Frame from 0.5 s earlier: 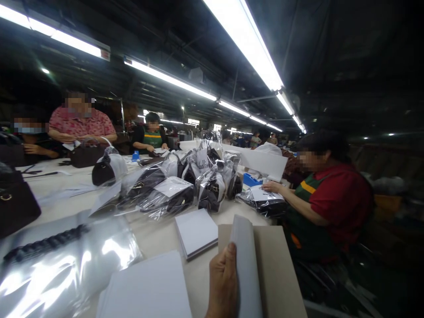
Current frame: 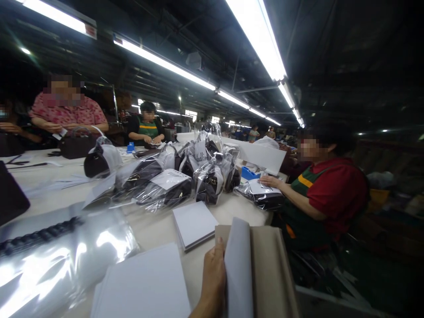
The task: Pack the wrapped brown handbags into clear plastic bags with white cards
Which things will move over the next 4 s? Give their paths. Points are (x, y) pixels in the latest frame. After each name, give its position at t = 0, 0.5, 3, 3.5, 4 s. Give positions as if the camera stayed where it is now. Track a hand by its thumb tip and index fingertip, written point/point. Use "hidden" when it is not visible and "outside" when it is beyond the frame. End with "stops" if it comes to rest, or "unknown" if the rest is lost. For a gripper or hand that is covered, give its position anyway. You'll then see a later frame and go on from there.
sheaf of white sheets with tan backing: (250, 269) (253, 267) (254, 272) (252, 284) (241, 282)
left hand: (224, 237)/(234, 256) (228, 223)/(226, 220) (211, 237)/(223, 253) (227, 242)/(233, 259) (196, 224)/(207, 237)

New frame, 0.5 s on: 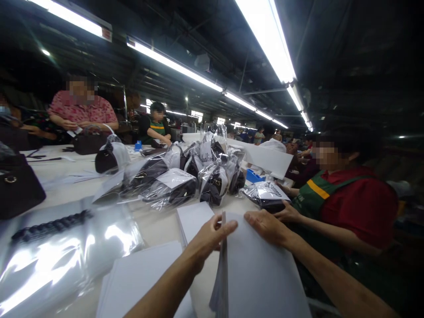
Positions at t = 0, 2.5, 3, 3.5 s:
sheaf of white sheets with tan backing: (257, 269) (257, 275) (255, 287) (244, 284)
left hand: (233, 224)/(231, 221) (215, 237)/(226, 253) (230, 243)/(236, 260) (200, 223)/(211, 237)
right hand: (241, 216)/(249, 228) (258, 170)/(249, 172) unknown

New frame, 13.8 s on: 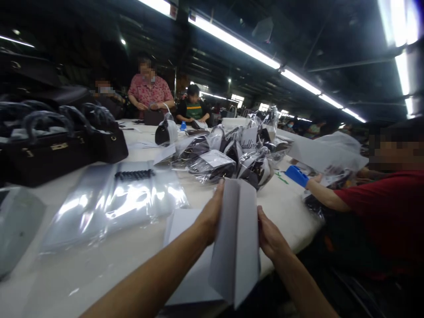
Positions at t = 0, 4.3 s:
sheaf of white sheets with tan backing: (237, 238) (314, 250)
left hand: (222, 184)/(244, 204) (287, 203)/(290, 222)

